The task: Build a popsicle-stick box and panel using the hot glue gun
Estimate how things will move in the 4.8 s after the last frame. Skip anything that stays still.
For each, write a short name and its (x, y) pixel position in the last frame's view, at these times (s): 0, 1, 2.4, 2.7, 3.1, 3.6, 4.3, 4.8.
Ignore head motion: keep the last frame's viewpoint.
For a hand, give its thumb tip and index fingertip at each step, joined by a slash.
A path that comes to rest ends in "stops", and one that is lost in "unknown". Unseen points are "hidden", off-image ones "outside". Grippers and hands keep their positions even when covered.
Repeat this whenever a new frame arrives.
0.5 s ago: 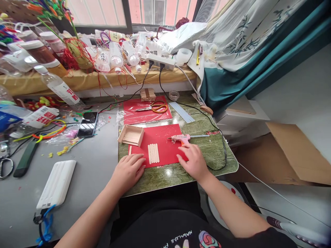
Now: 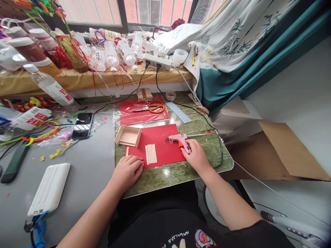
pink hot glue gun: (181, 140) (179, 133) stops
left hand: (141, 165)/(143, 166) (142, 165)/(144, 165) (149, 163)/(152, 157) (149, 162)/(153, 155) (150, 164)/(157, 156) (152, 164)/(155, 159) (152, 161)/(156, 157) (151, 160)/(155, 157)
right hand: (184, 148)/(184, 143) (185, 144)/(185, 143) (154, 163)/(148, 155) (153, 162)/(149, 155) (154, 162)/(150, 144) (152, 156)/(145, 143) (152, 97)/(151, 96) (150, 97)/(149, 98)

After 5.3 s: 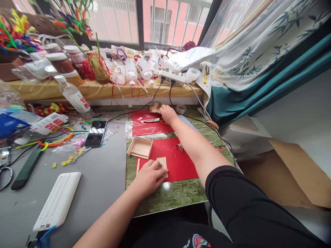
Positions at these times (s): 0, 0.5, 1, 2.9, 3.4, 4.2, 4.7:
banded bundle of popsicle sticks: (156, 107) (158, 109) (170, 143) hidden (144, 130) stops
small handful of popsicle sticks: hidden hidden hidden (175, 160) (177, 157) (160, 180) (153, 173)
right hand: (163, 112)/(161, 112) (167, 114)/(165, 114) (178, 144)/(179, 145) (179, 165)/(175, 164) (180, 164)/(176, 163) (170, 190)/(174, 196) (177, 170)/(183, 179)

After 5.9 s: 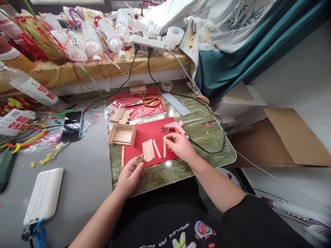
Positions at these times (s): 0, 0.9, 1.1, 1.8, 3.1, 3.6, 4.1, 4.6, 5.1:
small handful of popsicle sticks: (139, 161) (140, 162) (141, 163) (139, 163) hidden (136, 116) stops
single popsicle stick: (157, 149) (157, 149) (157, 149) (157, 149) (157, 149) (157, 149) (157, 149) (150, 151) (150, 152)
left hand: (143, 163)/(145, 164) (145, 163)/(141, 170) (146, 164)/(140, 171) (142, 162)/(139, 170) (141, 132)/(141, 135) (152, 154)/(156, 144) (149, 162)/(150, 147) (144, 162)/(147, 154) (144, 162)/(148, 154)
right hand: (163, 141)/(163, 140) (166, 142)/(167, 143) (163, 147)/(162, 146) (172, 140)/(170, 140) (180, 143)/(178, 145) (179, 153)/(172, 148) (162, 156)/(157, 146) (151, 162)/(146, 146) (151, 162)/(144, 147)

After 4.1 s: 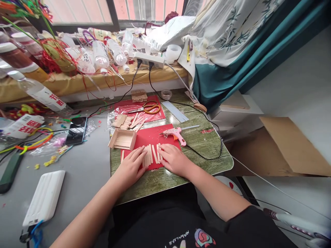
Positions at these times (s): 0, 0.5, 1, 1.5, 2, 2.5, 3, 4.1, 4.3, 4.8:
single popsicle stick: (158, 153) hidden hidden hidden hidden hidden (153, 150) (153, 150) (153, 150) (153, 147)
left hand: (147, 166)/(148, 152) (143, 166)/(145, 158) (143, 167)/(147, 158) (144, 167)/(150, 157) (146, 170)/(153, 160) stops
right hand: (160, 161)/(156, 151) (149, 167)/(145, 150) (149, 166)/(143, 151) (148, 168)/(143, 152) (148, 167)/(142, 152) (158, 168)/(153, 158) (152, 167)/(148, 153) (152, 169)/(148, 154) (152, 168)/(149, 155) (155, 163)/(151, 147)

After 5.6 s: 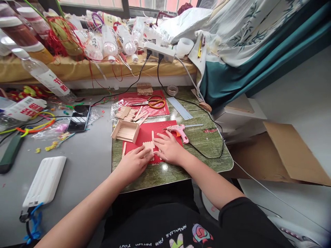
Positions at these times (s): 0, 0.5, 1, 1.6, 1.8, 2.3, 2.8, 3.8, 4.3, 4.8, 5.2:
right hand: (154, 154)/(151, 146) (155, 149)/(150, 140) (159, 160)/(155, 152) (156, 158)/(151, 150) (157, 158)/(151, 149) (153, 162)/(151, 151) (155, 160)/(152, 154) (157, 159)/(153, 149) (157, 160)/(151, 150) (163, 159)/(156, 151) (158, 161)/(152, 153)

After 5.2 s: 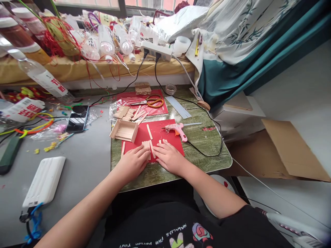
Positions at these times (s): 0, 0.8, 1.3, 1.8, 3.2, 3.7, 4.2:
right hand: (157, 159)/(151, 151) (160, 157)/(157, 146) (155, 157)/(151, 148) (155, 157)/(152, 147) (157, 157)/(152, 147) (157, 157)/(152, 146) (155, 161)/(151, 149)

